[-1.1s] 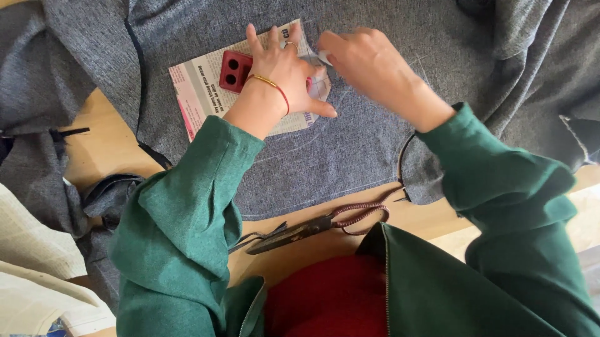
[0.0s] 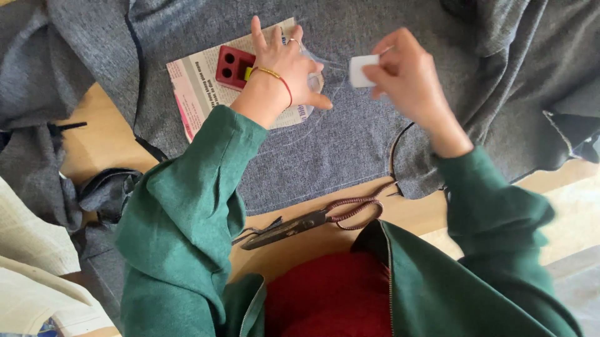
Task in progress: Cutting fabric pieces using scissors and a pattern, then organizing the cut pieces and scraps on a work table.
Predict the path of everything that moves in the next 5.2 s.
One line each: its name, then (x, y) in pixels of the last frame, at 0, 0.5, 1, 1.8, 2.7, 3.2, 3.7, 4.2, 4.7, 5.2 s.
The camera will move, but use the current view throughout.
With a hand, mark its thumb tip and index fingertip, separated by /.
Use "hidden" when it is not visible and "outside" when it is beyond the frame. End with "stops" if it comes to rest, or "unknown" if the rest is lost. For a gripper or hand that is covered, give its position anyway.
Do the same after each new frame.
white tailor's chalk: (364, 71) (338, 73) (337, 45) (337, 79) (332, 106) (323, 104) (348, 126) (307, 124) (293, 126) (276, 131)
left hand: (333, 109)/(321, 71) (321, 115)/(315, 75) (315, 117)/(312, 70) (304, 78)/(305, 77) (308, 73)/(308, 71) (312, 72)/(310, 66) (309, 90)/(322, 68) (306, 155)/(289, 121) (305, 152)/(291, 123) (286, 150)/(260, 121)
right hand: (368, 68)/(377, 52) (342, 70)/(346, 64) (344, 43)/(349, 36) (337, 76)/(336, 72) (337, 100)/(333, 98) (331, 99)/(328, 96) (349, 126)/(351, 116) (310, 123)/(310, 119) (300, 120)/(290, 121) (288, 128)/(273, 122)

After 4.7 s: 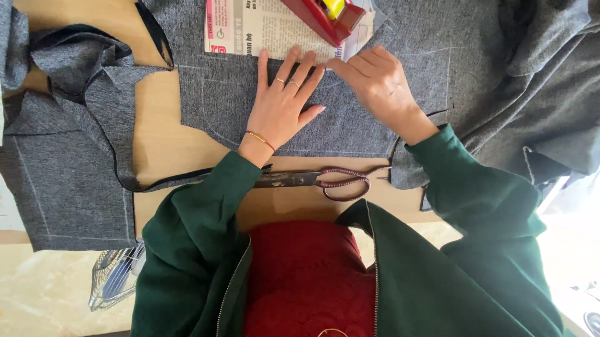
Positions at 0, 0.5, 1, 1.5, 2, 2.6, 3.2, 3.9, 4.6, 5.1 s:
white tailor's chalk: (331, 67) (313, 65) (294, 63) (274, 60) hidden hidden (240, 57) hidden hidden hidden
left hand: (324, 105)/(324, 67) (307, 94)/(296, 49) (296, 91)/(287, 50) (277, 91)/(257, 49) (272, 93)/(251, 49) (256, 90)/(230, 49) (224, 31)/(217, 37) (226, 35)/(213, 33) unknown
right hand: (341, 64)/(332, 61) (325, 68)/(316, 52) (315, 57)/(298, 57) (282, 59)/(274, 48) (306, 50)/(297, 56) (257, 45)/(240, 53) (248, 55)/(235, 49) (297, 42)/(274, 53) (214, 46)/(195, 45) (197, 50)/(204, 56)

